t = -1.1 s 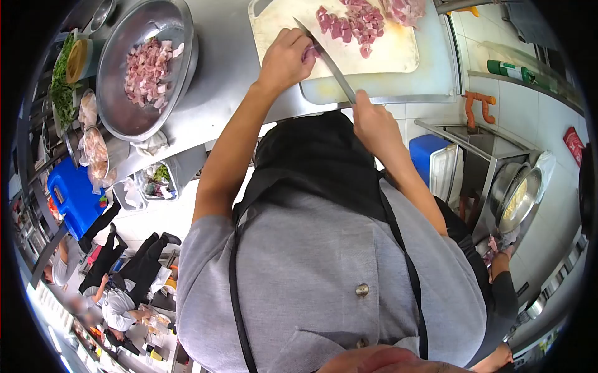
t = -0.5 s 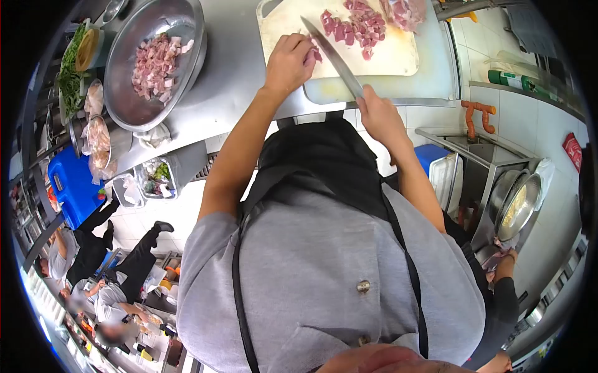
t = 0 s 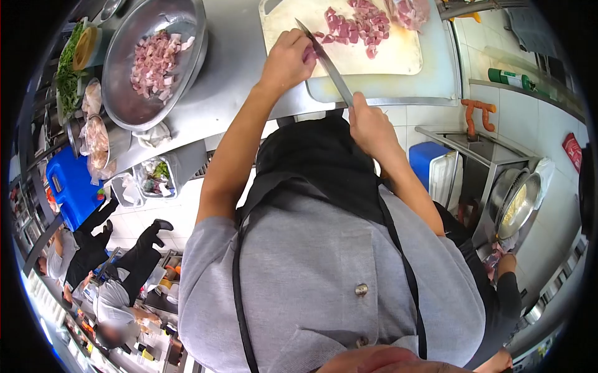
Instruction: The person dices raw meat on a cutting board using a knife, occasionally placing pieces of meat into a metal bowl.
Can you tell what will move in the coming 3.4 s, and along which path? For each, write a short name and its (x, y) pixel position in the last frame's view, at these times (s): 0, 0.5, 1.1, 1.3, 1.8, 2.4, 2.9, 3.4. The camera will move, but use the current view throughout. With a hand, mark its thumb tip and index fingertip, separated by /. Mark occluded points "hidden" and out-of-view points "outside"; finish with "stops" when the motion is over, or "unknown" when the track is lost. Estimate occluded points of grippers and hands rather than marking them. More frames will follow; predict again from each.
kitchen knife with orange handle: (335, 73) (341, 72) (349, 68) (344, 72) (352, 53) (319, 39) (376, 10) (365, 51)
small piece of raw meat: (309, 53) (310, 54) (328, 53) (326, 58) (324, 56) (320, 62) hidden hidden
left hand: (311, 54)/(311, 47) (313, 54)/(312, 49) (324, 54)/(326, 44) (327, 54)/(329, 48) (328, 56)/(328, 49) (321, 57)/(323, 54) (340, 40)/(337, 29) (376, 38)/(364, 14)
right hand: (352, 107)/(357, 105) (358, 101)/(366, 97) (365, 109)/(371, 108) (355, 107)/(362, 104) (364, 90)/(369, 89) (336, 69)/(339, 64) (398, 52)/(396, 42) (364, 76)/(363, 79)

